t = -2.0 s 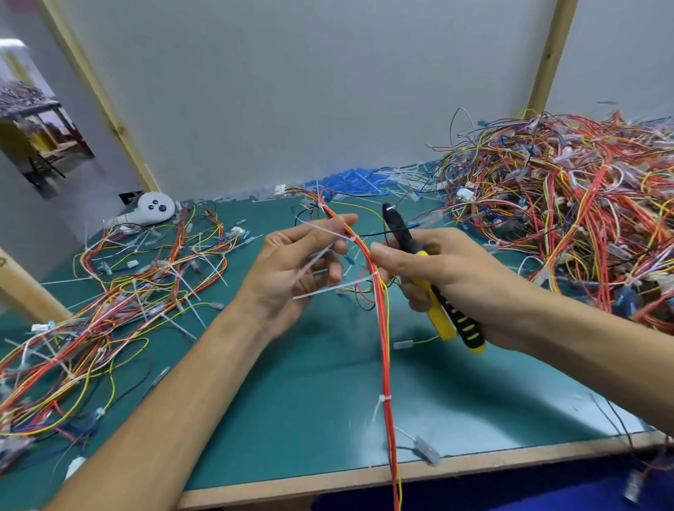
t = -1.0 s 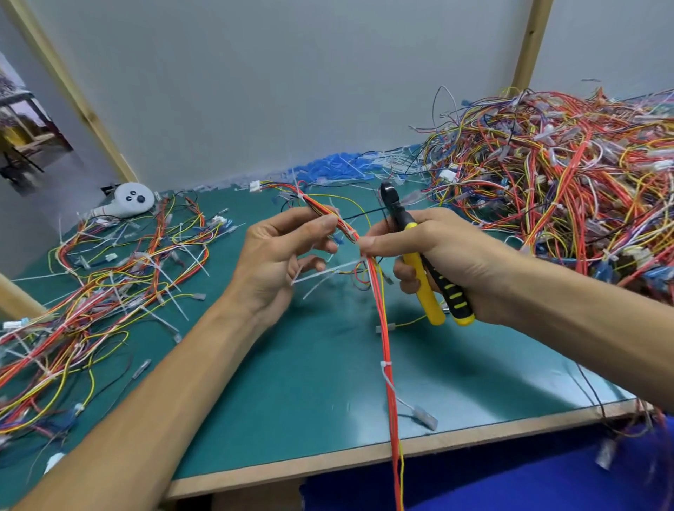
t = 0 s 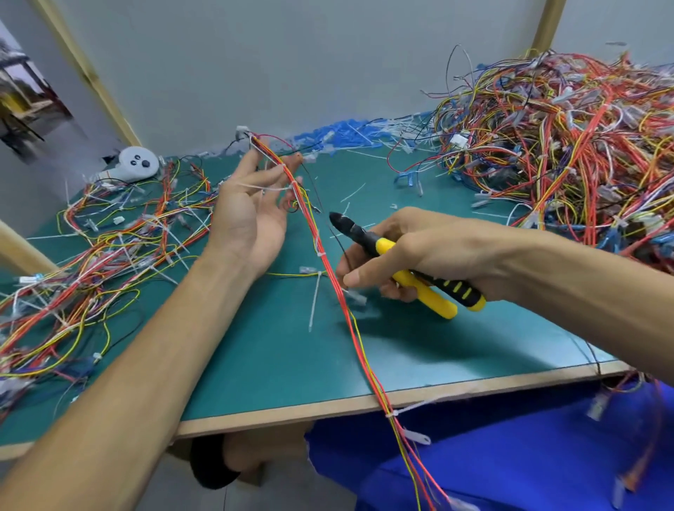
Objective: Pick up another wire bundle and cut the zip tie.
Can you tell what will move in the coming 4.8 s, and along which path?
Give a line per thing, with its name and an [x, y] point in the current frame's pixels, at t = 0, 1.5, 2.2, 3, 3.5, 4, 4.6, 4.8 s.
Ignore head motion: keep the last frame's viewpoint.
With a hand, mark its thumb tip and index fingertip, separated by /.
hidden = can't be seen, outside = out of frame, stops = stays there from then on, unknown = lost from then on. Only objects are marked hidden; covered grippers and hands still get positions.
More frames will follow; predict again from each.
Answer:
yellow and black wire cutters: [402, 266] [443, 193] [448, 192] [456, 185] [455, 168] [453, 150] [404, 192] [403, 192]
red and yellow wire bundle with zip ties: [335, 282] [269, 278] [355, 271] [363, 242] [365, 229] [367, 220] [384, 227] [384, 228]
left hand: [286, 173]/[280, 147] [261, 156]/[286, 145] [358, 236]/[374, 190] [338, 183]/[341, 195] [352, 180]/[350, 164] [349, 170]/[343, 157] [353, 175]/[358, 170] [354, 175]/[357, 169]
right hand: [351, 289]/[352, 286] [417, 207]/[389, 198] [390, 172]/[384, 183] [409, 211]/[432, 206] unknown

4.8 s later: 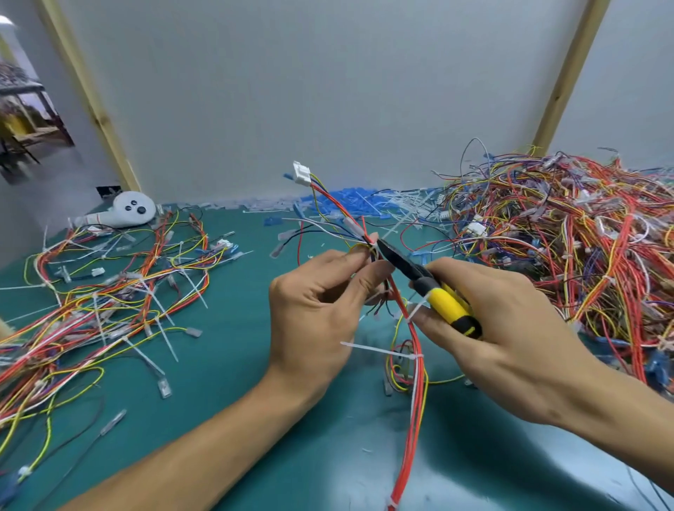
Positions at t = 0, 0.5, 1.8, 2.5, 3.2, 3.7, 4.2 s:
yellow and black wire cutters: [439, 296] [441, 294] [457, 289] [492, 282] [462, 302] [466, 300] [467, 298]
red and yellow wire bundle with zip ties: [411, 329] [409, 328] [448, 330] [449, 334] [451, 344] stops
left hand: [379, 265]/[382, 258] [377, 263]/[380, 253] [379, 261]/[367, 276] [374, 262]/[362, 277] [392, 276]/[369, 273] [388, 274]/[368, 271] [386, 275]/[369, 274]
right hand: [412, 312]/[435, 309] [416, 309]/[440, 309] [443, 313]/[455, 309] [488, 308]/[484, 294] [462, 334]/[442, 313] [460, 323]/[465, 319] [482, 315]/[453, 301]

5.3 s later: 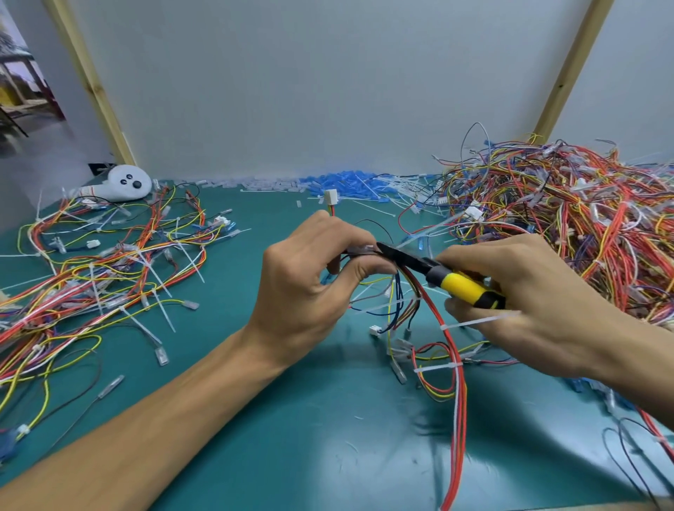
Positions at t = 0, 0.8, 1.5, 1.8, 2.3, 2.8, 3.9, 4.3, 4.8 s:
yellow and black wire cutters: [453, 280] [449, 279] [469, 282] [460, 286] [470, 287] [466, 283] [472, 271] [464, 260] [461, 260]
red and yellow wire bundle with zip ties: [441, 320] [443, 321] [448, 334] [445, 338] [449, 344] [445, 343] [427, 315] [425, 297] [427, 294]
left hand: [384, 248]/[366, 252] [380, 246]/[364, 249] [384, 255]/[368, 258] [383, 255]/[366, 257] [386, 259]/[368, 262] [385, 259]/[367, 262] [353, 218]/[338, 224] [325, 200]/[312, 207] [322, 197]/[309, 209]
right hand: [452, 299]/[463, 300] [442, 290]/[411, 258] [457, 307]/[442, 285] [455, 315]/[422, 283] [481, 303]/[433, 279] [486, 307]/[435, 271] [476, 305]/[469, 276] [479, 286]/[452, 238] [467, 278]/[459, 243]

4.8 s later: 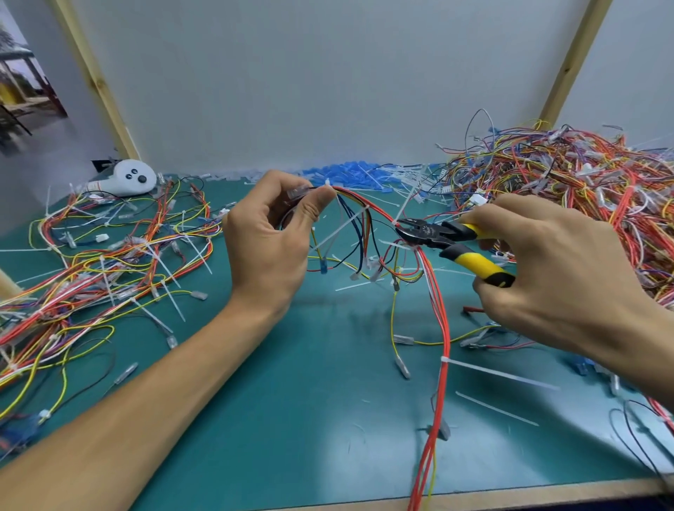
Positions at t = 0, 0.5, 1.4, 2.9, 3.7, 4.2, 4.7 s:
yellow and black wire cutters: [465, 245] [472, 240] [468, 243] [466, 243] [480, 227] [448, 245] [482, 246]
red and yellow wire bundle with zip ties: [432, 280] [438, 280] [451, 288] [452, 290] [450, 285] [460, 287] [476, 298]
left hand: [327, 186]/[314, 198] [332, 186]/[318, 199] [342, 190]/[326, 203] [341, 187]/[328, 203] [339, 190]/[325, 206] [356, 203]/[333, 230] [360, 217]/[354, 230]
right hand: [472, 263]/[463, 230] [482, 258]/[472, 222] [480, 265]/[467, 222] [477, 260]/[460, 224] [492, 252]/[483, 222] [485, 243]/[461, 195] [470, 290]/[472, 290]

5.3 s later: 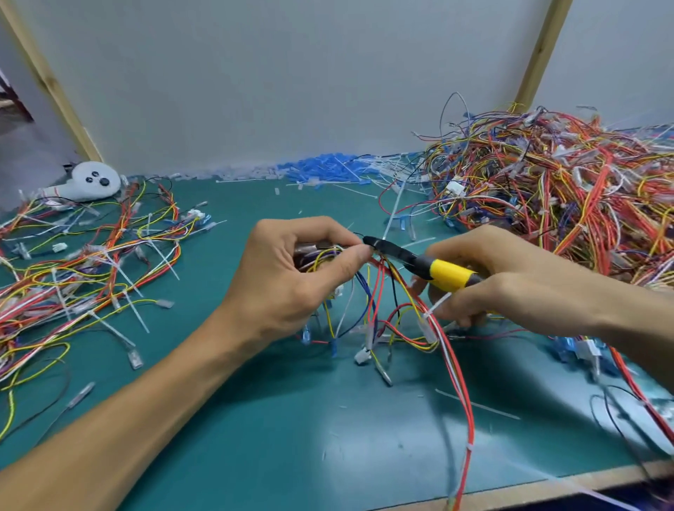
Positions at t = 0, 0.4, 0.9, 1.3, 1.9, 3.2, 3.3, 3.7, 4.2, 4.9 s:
right hand: [429, 310]/[420, 297] [433, 319]/[424, 312] [447, 315]/[452, 297] [443, 304]/[455, 284] [467, 295]/[473, 274] [472, 295]/[481, 269] [470, 297]/[476, 272] [462, 291]/[472, 272] [466, 296]/[471, 271] [454, 297]/[455, 276]

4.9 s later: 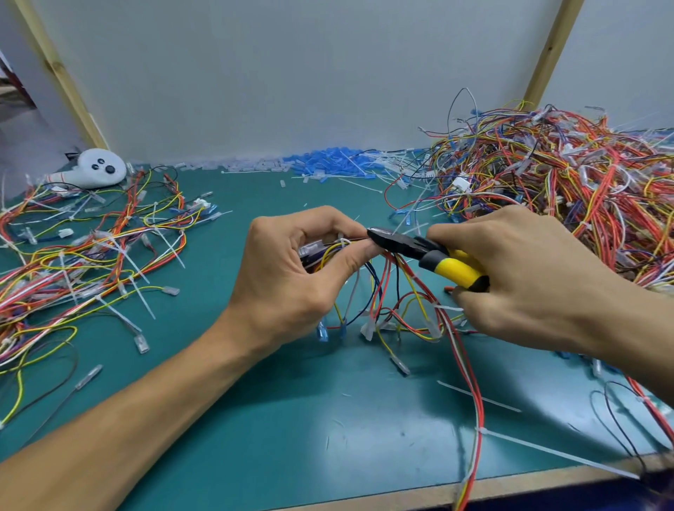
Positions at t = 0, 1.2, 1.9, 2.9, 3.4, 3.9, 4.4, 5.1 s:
yellow and black wire cutters: [448, 262] [453, 263] [457, 266] [464, 226] [476, 221] [485, 216] [458, 240] [440, 246]
red and yellow wire bundle with zip ties: [439, 308] [440, 309] [441, 307] [401, 289] [389, 270] [398, 271] [415, 280] [402, 280]
left hand: [374, 244]/[366, 245] [380, 248]/[370, 246] [375, 247]/[366, 247] [347, 211]/[337, 219] [288, 164]/[282, 178] [294, 164]/[288, 178] [326, 188]/[310, 179] [409, 287]/[418, 239]
right hand: [459, 290]/[461, 270] [479, 289]/[497, 270] [479, 287]/[499, 275] [464, 266]/[451, 251] [494, 276]/[425, 234] [503, 277]/[444, 255] [420, 268]/[392, 272] [396, 253]/[393, 245]

